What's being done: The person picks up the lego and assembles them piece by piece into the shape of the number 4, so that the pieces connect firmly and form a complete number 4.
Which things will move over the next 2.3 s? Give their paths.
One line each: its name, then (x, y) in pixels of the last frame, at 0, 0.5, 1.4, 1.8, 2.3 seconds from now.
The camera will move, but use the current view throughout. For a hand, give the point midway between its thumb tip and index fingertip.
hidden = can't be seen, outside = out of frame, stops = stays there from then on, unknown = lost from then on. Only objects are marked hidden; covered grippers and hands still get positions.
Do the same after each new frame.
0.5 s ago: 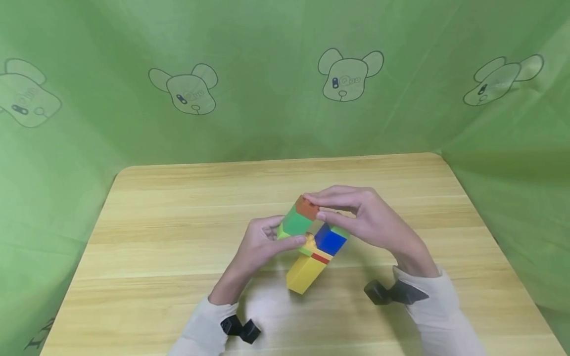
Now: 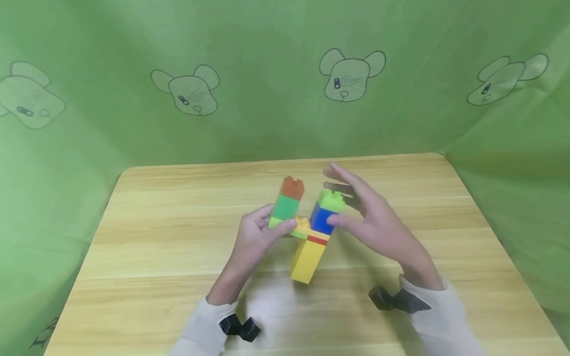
multicolored lego number 4: (307, 229) (306, 218) (308, 221) (306, 225) (303, 232)
left hand: (309, 217) (307, 205) (300, 198) (299, 205) (300, 216)
right hand: (340, 192) (337, 202) (339, 202) (333, 205) (327, 216)

